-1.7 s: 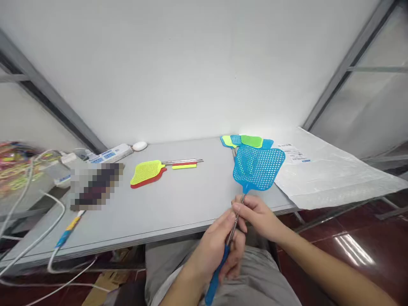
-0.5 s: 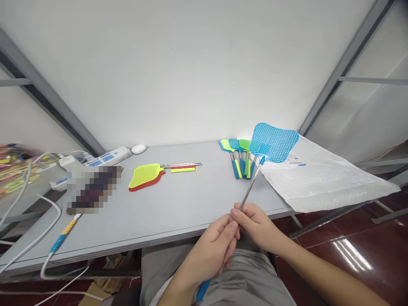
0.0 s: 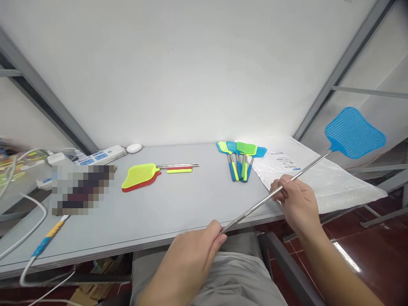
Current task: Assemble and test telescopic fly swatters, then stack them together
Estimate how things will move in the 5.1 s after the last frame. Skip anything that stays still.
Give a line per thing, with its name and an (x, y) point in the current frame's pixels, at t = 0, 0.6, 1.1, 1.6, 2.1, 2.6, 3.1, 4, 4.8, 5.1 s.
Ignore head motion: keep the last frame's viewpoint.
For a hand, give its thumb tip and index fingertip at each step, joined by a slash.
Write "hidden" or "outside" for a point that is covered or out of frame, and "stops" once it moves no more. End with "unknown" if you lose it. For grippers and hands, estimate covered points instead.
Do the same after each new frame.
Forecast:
blue telescopic fly swatter: (277, 190) (287, 195) (271, 195) (234, 162) (237, 199) (245, 194) (247, 204) (247, 210) (252, 209) (251, 208)
left hand: (221, 236)/(213, 250) (209, 225)/(197, 237) (127, 219)/(137, 225) unknown
right hand: (282, 176)/(288, 196) (258, 190)/(265, 211) (308, 169)/(317, 195) (260, 135)/(264, 153) (257, 194)/(253, 192) (251, 191)/(248, 190) (261, 202)/(259, 201) (249, 206)/(242, 208) (262, 205)/(255, 205) (274, 198)/(267, 200)

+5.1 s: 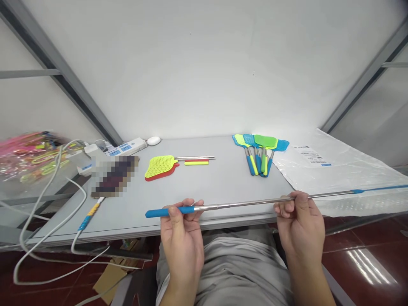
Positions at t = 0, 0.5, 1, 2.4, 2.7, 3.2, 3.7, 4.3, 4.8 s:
blue telescopic fly swatter: (277, 201) (287, 209) (256, 200) (232, 200) (238, 199) (242, 203) (242, 198) (233, 194) (228, 198)
left hand: (171, 207)/(181, 204) (206, 210)/(208, 209) (174, 203)/(177, 200) (187, 204)/(189, 200) (171, 202)/(176, 197) (165, 206)/(171, 203) (190, 212)/(185, 199) (187, 208)/(186, 198) (181, 199)/(184, 196)
right hand: (303, 192)/(294, 194) (256, 208)/(252, 209) (286, 193)/(273, 195) (272, 200)/(269, 206) (281, 198)/(279, 206) (278, 202)/(276, 211) (275, 196)/(272, 201) (268, 197)/(280, 175) (270, 195)/(268, 197)

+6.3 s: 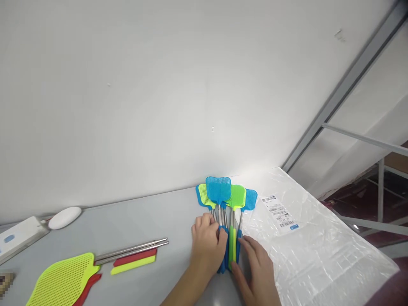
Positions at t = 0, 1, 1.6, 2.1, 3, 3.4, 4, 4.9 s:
yellow handle grip: (133, 265) (133, 265) (133, 265) (143, 280) outside outside outside outside
telescopic metal rod: (131, 250) (131, 250) (124, 259) (133, 245) outside outside outside outside
left hand: (220, 228)/(221, 240) outside outside/(126, 296) outside/(130, 288) outside outside outside outside
right hand: (236, 262)/(241, 239) (222, 288)/(227, 262) (132, 255)/(134, 252) (148, 240)/(149, 240) outside/(198, 301) outside/(192, 299) outside outside

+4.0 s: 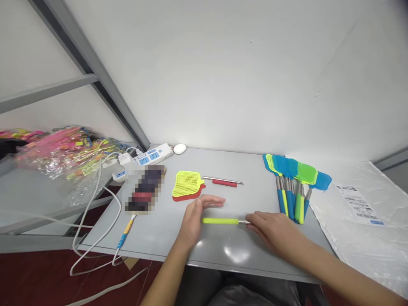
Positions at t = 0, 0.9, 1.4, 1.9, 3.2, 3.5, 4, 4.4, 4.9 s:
yellow mesh swatter head: (187, 183) (187, 183) (187, 183) (187, 183) (185, 196) (182, 199) (179, 203) (177, 205) (175, 199)
yellow handle grip: (221, 221) (221, 227) (239, 230) (233, 245) (172, 240) (175, 238) (176, 240) (172, 246) (173, 242)
telescopic metal rod: (245, 222) (237, 224) (257, 214) (252, 238) (159, 210) (162, 211) (151, 224) (133, 236) (141, 233)
left hand: (201, 198)/(221, 202) (216, 198)/(228, 209) (246, 224)/(253, 240) (195, 204)/(223, 215) (164, 213)/(171, 226) (170, 213)/(176, 226) (164, 221)/(170, 230) (157, 230)/(163, 239) (150, 232)/(156, 224)
right hand: (250, 225)/(249, 226) (237, 227)/(240, 230) (264, 185)/(260, 197) (282, 197)/(281, 228) (190, 211)/(187, 204) (188, 213)/(183, 211) (185, 212)/(187, 191) (188, 215)/(187, 203) (188, 210)/(186, 211)

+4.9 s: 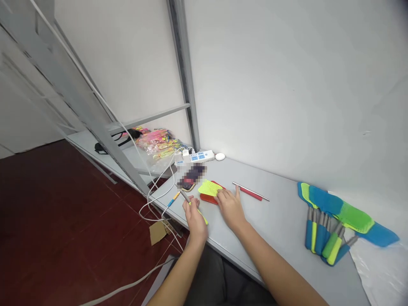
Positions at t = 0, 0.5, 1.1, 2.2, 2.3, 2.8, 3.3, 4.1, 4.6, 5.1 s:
yellow mesh swatter head: (210, 188) (262, 194) (295, 209) (311, 217) (310, 218) (319, 239) (327, 235) (342, 243) (363, 254) (340, 239)
yellow handle grip: (201, 216) (213, 206) (248, 222) (246, 223) (246, 224) (248, 230) hidden hidden hidden (262, 267)
telescopic metal rod: (186, 198) (214, 192) (263, 218) (263, 219) (263, 220) (267, 232) (276, 229) (292, 238) (304, 256) (295, 253)
left hand: (192, 199)/(195, 198) (221, 201)/(223, 208) (257, 227)/(257, 224) (254, 225)/(256, 225) (254, 226)/(256, 225) (257, 233)/(260, 234) (268, 231)/(260, 236) (283, 238)/(273, 242) (298, 255)/(284, 268) (290, 249)/(283, 270)
right hand: (218, 197)/(216, 198) (274, 202)/(272, 200) (289, 220)/(288, 234) (296, 227)/(289, 241) (296, 228)/(289, 243) (302, 244)/(300, 238) (308, 235)/(305, 250) (316, 238)/(315, 260) (312, 243)/(313, 261) (307, 237)/(308, 256)

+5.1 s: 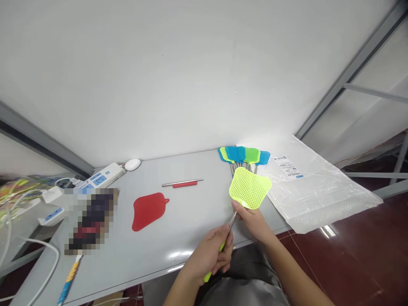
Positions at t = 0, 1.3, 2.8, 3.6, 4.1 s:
yellow mesh swatter head: (249, 188) (339, 157) (322, 190) outside outside
yellow handle grip: (215, 262) (170, 239) (53, 295) outside (203, 294)
telescopic metal rod: (232, 221) (248, 201) (222, 223) (232, 278) (330, 247)
left hand: (228, 222)/(230, 244) (186, 236)/(183, 243) outside/(15, 304) outside (175, 277)/(178, 287)
right hand: (234, 202)/(240, 213) (274, 178)/(270, 195) (252, 208)/(247, 205) (277, 233)/(272, 233) (235, 275)/(225, 269)

